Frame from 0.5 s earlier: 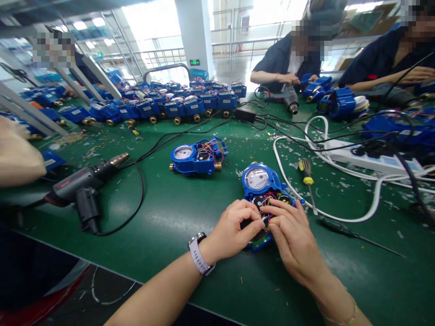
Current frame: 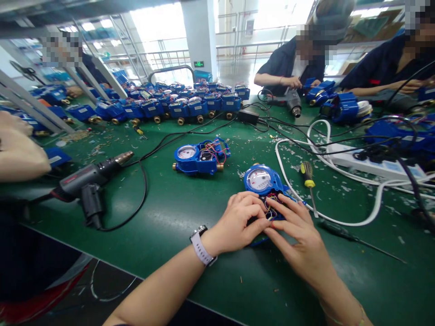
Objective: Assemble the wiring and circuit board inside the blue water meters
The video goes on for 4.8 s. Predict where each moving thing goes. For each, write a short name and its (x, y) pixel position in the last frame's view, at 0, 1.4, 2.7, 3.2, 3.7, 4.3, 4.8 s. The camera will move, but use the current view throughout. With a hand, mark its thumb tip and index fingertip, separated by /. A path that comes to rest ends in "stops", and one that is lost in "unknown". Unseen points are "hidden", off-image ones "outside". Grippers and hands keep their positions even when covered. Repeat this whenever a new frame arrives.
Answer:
right hand: (272, 226)/(265, 229) (282, 222)/(276, 228) (280, 220)/(278, 220) (281, 222)/(274, 228) (286, 224)/(277, 230) (292, 221)/(282, 226) (302, 229)/(290, 234)

